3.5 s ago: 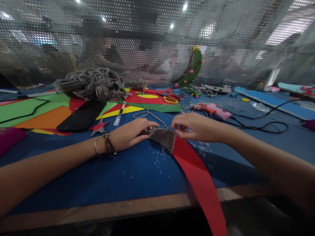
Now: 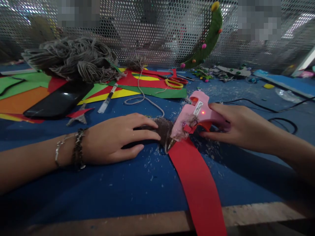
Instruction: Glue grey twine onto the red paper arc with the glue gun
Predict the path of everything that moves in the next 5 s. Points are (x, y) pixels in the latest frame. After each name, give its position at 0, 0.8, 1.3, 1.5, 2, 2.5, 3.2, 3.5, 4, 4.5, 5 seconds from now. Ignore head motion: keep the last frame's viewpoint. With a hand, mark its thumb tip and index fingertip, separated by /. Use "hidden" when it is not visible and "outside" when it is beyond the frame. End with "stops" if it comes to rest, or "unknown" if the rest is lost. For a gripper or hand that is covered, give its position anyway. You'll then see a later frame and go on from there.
pink glue gun: (198, 113) (198, 112) (196, 113) (196, 113) (200, 110) (203, 106) (205, 103) (206, 103) (206, 102) (206, 102) (208, 99)
right hand: (198, 132)/(214, 125) (206, 124)/(216, 123) (201, 126)/(212, 124) (202, 126)/(211, 124) (207, 122)/(218, 119) (208, 119)/(217, 117) (210, 116)/(218, 114) (211, 116)/(221, 114) (211, 116)/(221, 115) (211, 115)/(218, 113) (213, 116)/(224, 114)

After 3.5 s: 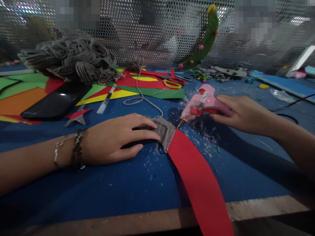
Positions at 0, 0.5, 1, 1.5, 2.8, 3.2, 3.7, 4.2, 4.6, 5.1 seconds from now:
red paper arc partly wrapped in twine: (187, 155) (187, 155) (187, 156) (186, 155) (186, 155) (187, 159) (185, 159) (186, 158) (184, 153) (183, 150)
pink glue gun: (204, 102) (203, 102) (204, 101) (206, 99) (214, 97) (217, 98) stops
left hand: (142, 142)/(160, 141) (142, 143)/(159, 141) (142, 143)/(159, 141) (142, 143)/(159, 141) (141, 143)/(159, 141) (139, 148)/(158, 144) (136, 148)/(160, 145) (148, 185)/(166, 158) (146, 169)/(167, 154) (145, 165)/(167, 153)
right hand: (208, 115)/(219, 113) (208, 115)/(219, 114) (209, 115)/(215, 113) (211, 116)/(221, 113) (214, 104)/(223, 106) (176, 131)/(168, 135) (163, 134)/(162, 138) (171, 136)/(167, 140) (179, 133)/(180, 137) (178, 128)/(181, 130)

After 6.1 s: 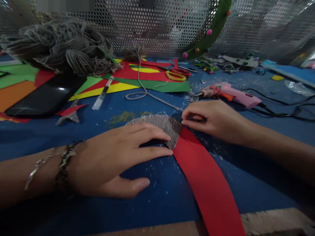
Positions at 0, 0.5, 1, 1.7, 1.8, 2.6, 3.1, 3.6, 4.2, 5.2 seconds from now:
red paper arc partly wrapped in twine: (192, 155) (193, 155) (195, 158) (194, 156) (193, 156) (200, 160) (198, 161) (198, 161) (196, 154) (189, 78)
grey twine strand: (148, 94) (149, 94) (150, 94) (150, 93) (150, 93) (150, 93) (151, 94) (151, 95) (150, 94) (140, 97)
left hand: (146, 174)/(171, 155) (143, 187)/(174, 157) (142, 183)/(176, 157) (141, 179)/(177, 153) (141, 177)/(176, 153) (149, 183)/(186, 146) (175, 189)/(180, 140) (148, 202)/(173, 149) (167, 143)/(163, 120) (153, 66)/(138, 77)
right hand: (182, 122)/(185, 126) (182, 122)/(186, 126) (182, 122)/(187, 126) (182, 121)/(187, 125) (182, 121)/(187, 125) (182, 122)/(187, 126) (182, 122)/(187, 126) (182, 122)/(188, 126) (183, 122)/(188, 126) (208, 100)/(201, 103)

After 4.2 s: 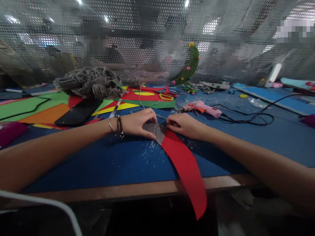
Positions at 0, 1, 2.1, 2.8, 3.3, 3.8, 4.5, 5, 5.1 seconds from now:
red paper arc partly wrapped in twine: (175, 146) (165, 101) (163, 139) (163, 139) (163, 139) (164, 140) (161, 139) stops
pink glue gun: (202, 107) (202, 107) (202, 107) (202, 107) (199, 107) (199, 101) (198, 98) (203, 96) (204, 96)
grey twine strand: (146, 109) (139, 111) stops
left hand: (156, 139)/(154, 126) (145, 97)/(139, 101) (146, 130)/(140, 136) (147, 127)/(135, 130) (142, 130)/(154, 139) (144, 135)/(155, 143) (146, 135)/(141, 141) (146, 132)/(141, 139) (147, 132)/(141, 138)
right hand: (168, 127)/(171, 129) (180, 112)/(176, 114) (177, 125)/(172, 131) (213, 99)/(209, 103) (197, 109)/(207, 115) (196, 101)/(210, 106) (201, 107)/(209, 108) (207, 107)/(206, 110) (207, 108)/(205, 110)

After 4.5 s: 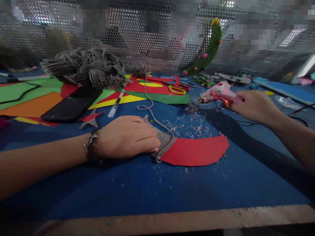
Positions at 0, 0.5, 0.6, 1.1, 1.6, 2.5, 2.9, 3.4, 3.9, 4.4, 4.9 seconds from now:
pink glue gun: (221, 93) (228, 91) (228, 91) (228, 91) (226, 92) (211, 106) (201, 117) (196, 121) stops
left hand: (161, 146)/(151, 148) (162, 142)/(151, 146) (162, 141)/(151, 145) (156, 131)/(158, 135) (161, 142)/(172, 146) (154, 146)/(151, 150) stops
right hand: (224, 106)/(239, 108) (233, 106)/(231, 110) (233, 107)/(229, 109) (236, 107)/(235, 107) (233, 107)/(237, 107) (205, 127)/(227, 116) (197, 133)/(215, 124) (199, 137)/(207, 130) (201, 137)/(203, 131) (201, 138)/(201, 130) (200, 136)/(201, 131)

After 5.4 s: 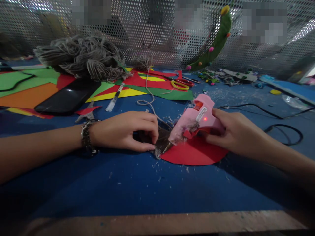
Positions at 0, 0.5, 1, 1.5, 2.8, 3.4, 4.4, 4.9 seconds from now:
pink glue gun: (199, 117) (201, 115) (202, 113) (204, 111) (224, 90) (224, 101) stops
left hand: (153, 142)/(151, 147) (153, 143)/(151, 147) (153, 144)/(151, 147) (153, 144)/(151, 147) (154, 144)/(150, 146) (152, 144)/(151, 147) (137, 178)/(154, 161) (138, 191)/(158, 164)
right hand: (203, 133)/(212, 128) (203, 130)/(214, 126) (206, 129)/(219, 124) (209, 127)/(223, 123) (219, 109)/(232, 106) (224, 97)/(230, 93) (161, 131)/(161, 138) (165, 133)/(164, 138)

